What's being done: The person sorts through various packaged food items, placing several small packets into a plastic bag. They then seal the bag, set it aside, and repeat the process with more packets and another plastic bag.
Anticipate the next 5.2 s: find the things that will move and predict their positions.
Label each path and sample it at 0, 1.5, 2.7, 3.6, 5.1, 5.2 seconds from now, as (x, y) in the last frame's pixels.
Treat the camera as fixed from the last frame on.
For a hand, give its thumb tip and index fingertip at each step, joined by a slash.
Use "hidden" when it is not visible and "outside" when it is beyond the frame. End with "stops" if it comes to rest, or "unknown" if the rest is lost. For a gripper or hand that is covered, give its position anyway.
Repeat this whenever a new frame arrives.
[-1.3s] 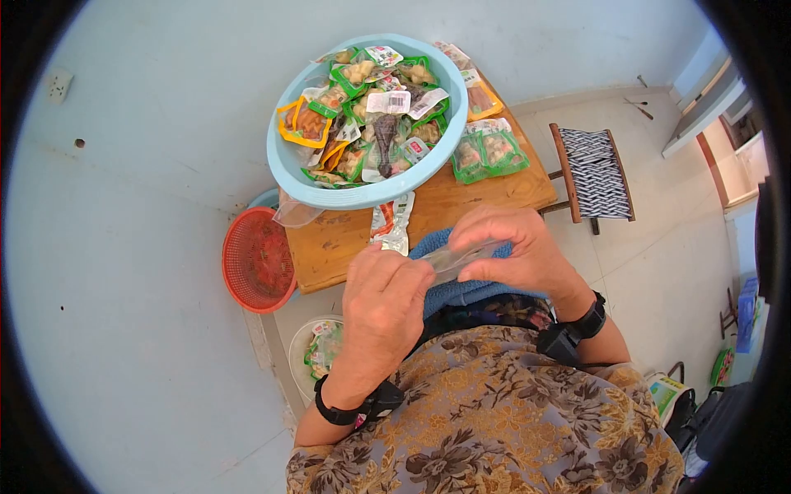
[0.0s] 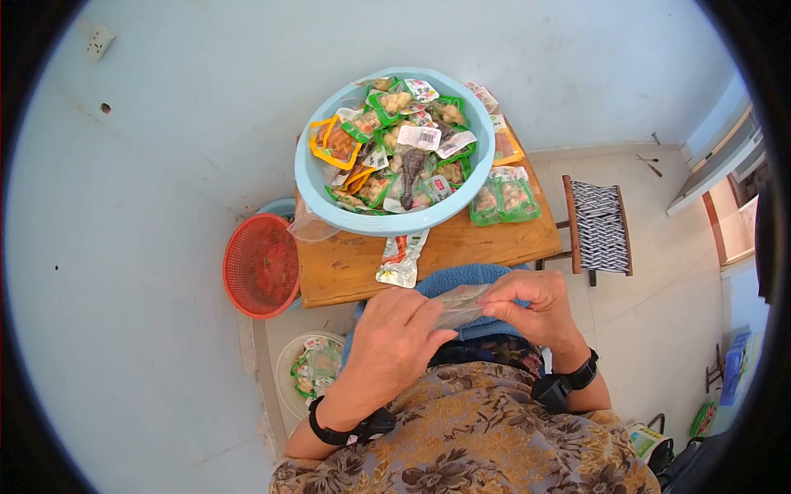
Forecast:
clear zip bag filled with yellow snack packets: (457, 306) (473, 301) (452, 306) (454, 290) (503, 144) (501, 143)
left hand: (446, 329)/(441, 310) (446, 329)/(451, 326) (450, 288)/(448, 297) (446, 286)/(449, 289) (449, 277)/(445, 291) (450, 277)/(446, 291)
right hand: (484, 310)/(490, 305) (480, 312)/(478, 279) (483, 312)/(474, 263) (473, 305)/(468, 283) (499, 145)/(500, 148) (499, 140)/(499, 141)

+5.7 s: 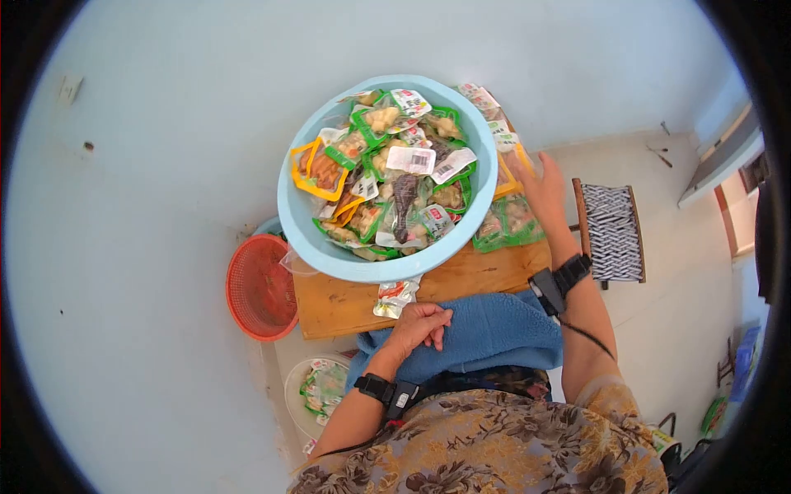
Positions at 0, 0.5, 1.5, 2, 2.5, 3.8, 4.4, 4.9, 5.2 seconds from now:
empty clear zip bag: hidden (335, 396) (335, 396) (335, 396) (337, 408) (271, 429) (259, 433) (383, 343) (408, 336)
left hand: (450, 310)/(446, 325) (429, 335)/(428, 349) (329, 411)/(328, 413) (329, 393)/(311, 393) (339, 420)/(330, 420) (254, 421)/(265, 423) (280, 439)/(277, 441) (341, 399)/(324, 381) (375, 415)/(371, 407)
right hand: (518, 166)/(538, 154) (467, 294)/(467, 286) (449, 304)/(446, 299) (451, 305)/(447, 299) (450, 304)/(447, 299) (454, 300)/(452, 292) (353, 386)/(326, 352) (382, 352)/(382, 348) (404, 347)/(404, 342)

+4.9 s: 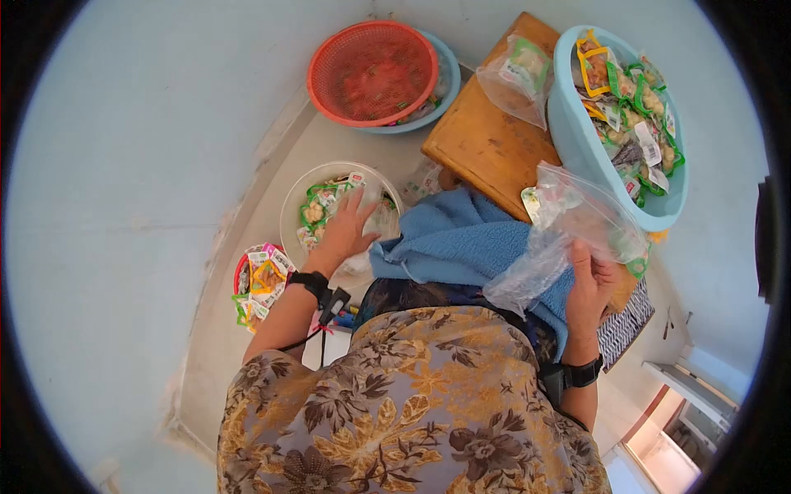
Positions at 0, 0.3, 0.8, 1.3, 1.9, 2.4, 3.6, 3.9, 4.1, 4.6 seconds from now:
empty clear zip bag: (566, 235) (574, 248) (578, 248) (573, 249) (586, 252) (572, 231) (534, 226) (523, 212) (496, 195) (509, 191)
left hand: (375, 234)/(376, 202) (366, 273)/(366, 261) (372, 266)/(374, 259) (434, 207)/(434, 208) (554, 250)/(552, 244) (530, 226)/(528, 224) (487, 159)/(484, 170) (493, 147)/(488, 130) (527, 239)/(528, 215) (531, 264)/(532, 248)
right hand: (575, 244)/(571, 240) (582, 256)/(580, 251) (604, 255)/(598, 251) (606, 257)/(600, 244) (581, 273)/(561, 258) (583, 268)/(573, 269) (588, 252)/(576, 258) (569, 234)/(561, 241) (554, 226)/(547, 235) (550, 231)/(540, 234)

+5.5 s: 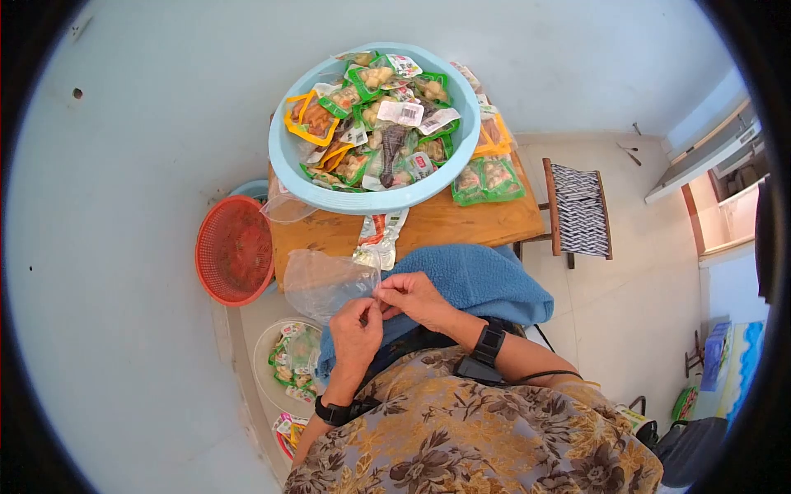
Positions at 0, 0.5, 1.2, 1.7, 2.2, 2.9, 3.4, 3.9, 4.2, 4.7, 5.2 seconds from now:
empty clear zip bag: (331, 284) (332, 285) (329, 281) (333, 278) (325, 272) (288, 273) (277, 233) (271, 232) (281, 233) stops
large light blue basin of snack packets: (374, 127) (374, 127) (374, 127) (374, 127) (374, 127) (374, 127) (374, 127) (374, 129) (370, 98) (372, 86) (372, 80)
left hand: (375, 306)/(374, 305) (375, 307)/(372, 305) (373, 303)/(368, 309) (331, 299)/(329, 299) (347, 308)/(342, 305) (300, 298)/(296, 293) (321, 234)/(317, 234) (319, 226)/(316, 220) (319, 229)/(318, 227) stops
right hand: (378, 292)/(373, 297) (382, 294)/(379, 302) (377, 295)/(379, 300) (383, 293)/(389, 297) (371, 270)/(374, 260) (431, 196)/(423, 199) (423, 165)/(424, 158) (428, 188)/(427, 173) (410, 160)/(413, 146) (396, 155)/(405, 143) (399, 145)/(403, 139)

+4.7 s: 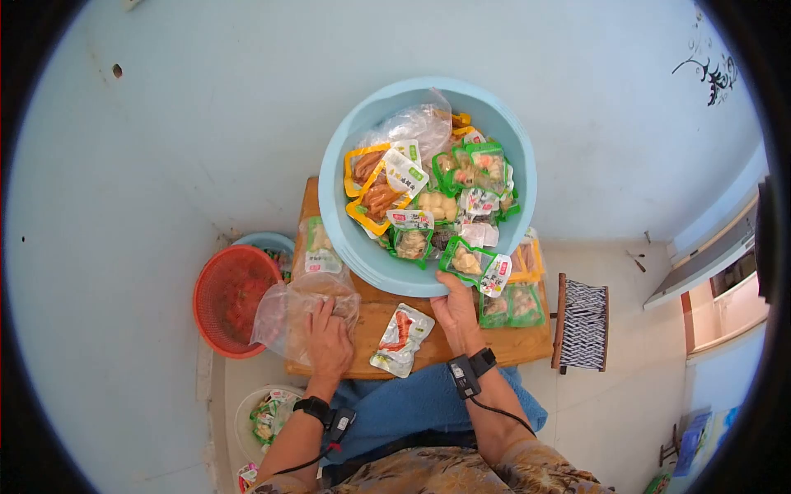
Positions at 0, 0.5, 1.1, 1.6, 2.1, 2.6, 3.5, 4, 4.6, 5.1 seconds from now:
empty clear zip bag: (303, 317) (303, 318) (302, 319) (302, 320) (303, 319) (304, 322) (303, 322) (304, 321) (309, 329) (342, 339)
crumpled bundle of clear plastic bags: (414, 126) (414, 126) (414, 126) (414, 126) (414, 126) (414, 126) (396, 139) (402, 173) (523, 273) (431, 344)
second empty clear zip bag: hidden hidden hidden hidden hidden hidden hidden hidden (487, 330) (445, 402)
small green snack packet: (473, 263) (473, 263) (473, 263) (457, 284) (455, 294) (451, 293) stops
left hand: (341, 325)/(340, 325) (343, 327)/(342, 326) (342, 328)/(340, 326) (342, 327)/(341, 326) (342, 327)/(340, 324) (342, 329)/(341, 327) (343, 329)/(342, 329) (343, 328)/(342, 327) (348, 344)/(345, 342) (392, 397)/(393, 385)
right hand: (439, 273)/(448, 259) (441, 259)/(446, 253) (438, 256)/(443, 249) (434, 281)/(441, 268) (453, 308)/(474, 286) (477, 281)/(486, 266) (401, 163)/(414, 123) (427, 188)/(439, 168) (510, 289)/(519, 257) (433, 376)/(424, 346)

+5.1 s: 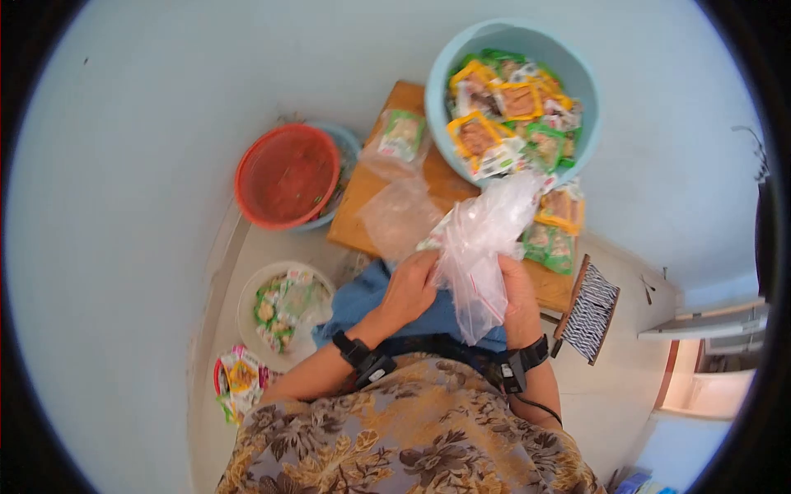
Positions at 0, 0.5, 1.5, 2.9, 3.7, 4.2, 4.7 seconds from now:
crumpled bundle of clear plastic bags: (492, 228) (435, 252) (287, 320) hidden (315, 272) hidden hidden
second empty clear zip bag: (477, 303) (443, 322) (429, 268) stops
left hand: (438, 274)/(442, 263) (430, 290)/(408, 235) (296, 340)/(270, 317) (463, 129)/(457, 133) (453, 153)/(452, 137) (453, 145)/(454, 128) (445, 142)/(438, 129)
right hand: (487, 257)/(481, 234) (432, 279)/(433, 255) (474, 267)/(486, 244) (567, 189)/(568, 186) (545, 191)/(553, 177) (541, 189)/(552, 179) (545, 201)/(556, 185)

